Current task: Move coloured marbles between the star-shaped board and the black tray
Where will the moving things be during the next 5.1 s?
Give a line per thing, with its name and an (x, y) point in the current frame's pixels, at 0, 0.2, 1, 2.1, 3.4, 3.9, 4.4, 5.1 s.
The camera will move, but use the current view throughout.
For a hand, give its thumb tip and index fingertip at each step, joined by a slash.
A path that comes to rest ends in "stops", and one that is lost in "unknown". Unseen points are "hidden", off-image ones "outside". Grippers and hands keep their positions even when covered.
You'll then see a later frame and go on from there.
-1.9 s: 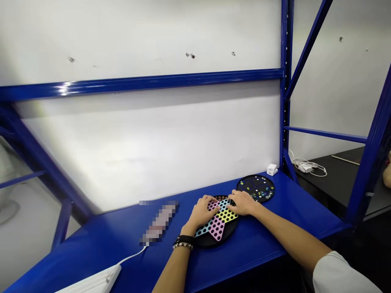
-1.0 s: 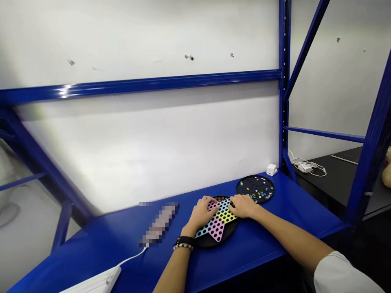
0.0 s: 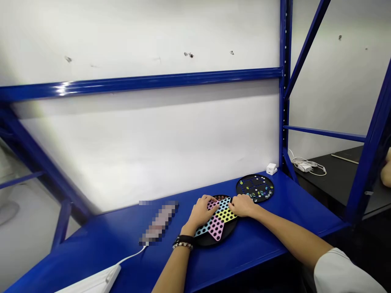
left hand: (218, 204)/(216, 202) (218, 204)/(217, 202) (218, 204)/(217, 202) (217, 205)/(216, 203) (218, 205)/(217, 203) (218, 205)/(217, 203) (218, 205)/(217, 203) (216, 213)/(218, 204)
right hand: (229, 203)/(234, 205) (230, 202)/(235, 207) (250, 185)/(253, 187) (228, 207)/(233, 211) (228, 205)/(234, 211) (234, 189)/(238, 199) (232, 199)/(234, 195) (233, 207)/(229, 203)

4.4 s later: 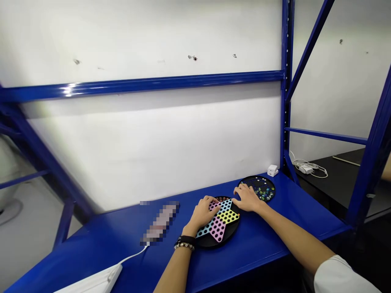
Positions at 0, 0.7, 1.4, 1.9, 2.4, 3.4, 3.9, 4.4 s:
star-shaped board on round black base: (218, 221) (216, 221) (215, 213) (216, 211) (221, 216) stops
left hand: (219, 206)/(218, 204) (217, 214)/(220, 205) (215, 208)/(213, 199) (215, 206)/(214, 201) (217, 213)/(219, 204) stops
right hand: (234, 200)/(236, 196) (234, 208)/(230, 204) (234, 206)/(232, 203) (243, 184)/(238, 185) (232, 201)/(232, 199) (233, 199)/(236, 205) (233, 193)/(237, 201) (240, 189)/(243, 190)

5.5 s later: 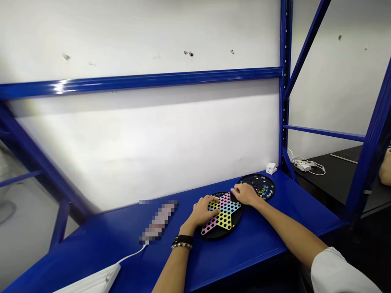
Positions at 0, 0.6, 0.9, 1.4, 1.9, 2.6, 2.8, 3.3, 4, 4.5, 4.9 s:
left hand: (217, 210)/(219, 203) (220, 212)/(219, 203) (223, 217)/(220, 204) (216, 212)/(211, 198) (215, 206)/(210, 200) (215, 206)/(211, 201) (216, 206)/(211, 201) (216, 205)/(211, 201) (209, 224)/(206, 226) (208, 226)/(204, 227) (209, 228)/(210, 227)
right hand: (234, 189)/(238, 195) (226, 205)/(224, 201) (227, 204)/(227, 200) (237, 195)/(233, 195) (239, 188)/(235, 191) (233, 195)/(237, 200) (234, 195)/(239, 201) (233, 191)/(239, 199) (235, 193)/(236, 192) (233, 196)/(236, 195) (234, 195)/(237, 200)

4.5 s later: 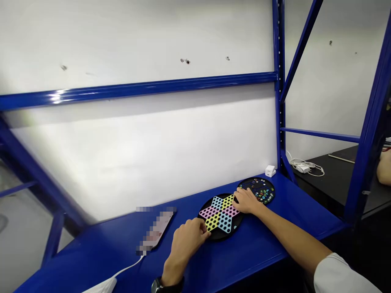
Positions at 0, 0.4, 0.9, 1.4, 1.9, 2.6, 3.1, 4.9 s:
left hand: (208, 233)/(204, 234) (209, 235)/(210, 234) (208, 237)/(209, 238) (213, 239)/(213, 242) (217, 227)/(214, 233) (225, 203)/(224, 200) (227, 211)/(221, 199) unknown
right hand: (233, 200)/(236, 200) (234, 200)/(237, 205) (234, 199)/(239, 205) (250, 187)/(253, 190) (237, 190)/(241, 194) (243, 189)/(244, 191) (246, 187)/(246, 186) (245, 186)/(246, 180)

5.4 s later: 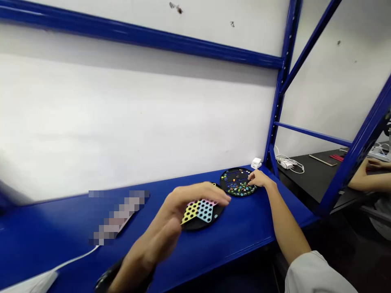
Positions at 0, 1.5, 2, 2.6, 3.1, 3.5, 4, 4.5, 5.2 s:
left hand: (195, 197)/(216, 194) (179, 193)/(184, 201) stops
right hand: (249, 184)/(248, 181) (252, 168)/(251, 169) (243, 185)/(248, 187) (246, 185)/(248, 183) (249, 169)/(247, 172) unknown

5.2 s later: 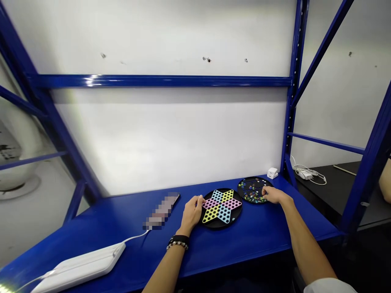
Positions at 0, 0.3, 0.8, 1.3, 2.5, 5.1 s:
star-shaped board on round black base: (221, 208) (221, 208) (221, 208) (221, 208) (221, 208) (219, 197)
left hand: (202, 196)/(205, 204) (202, 196)/(205, 204) (201, 195)/(204, 204) (201, 195)/(204, 205) (200, 195)/(204, 205) (214, 185)/(212, 194)

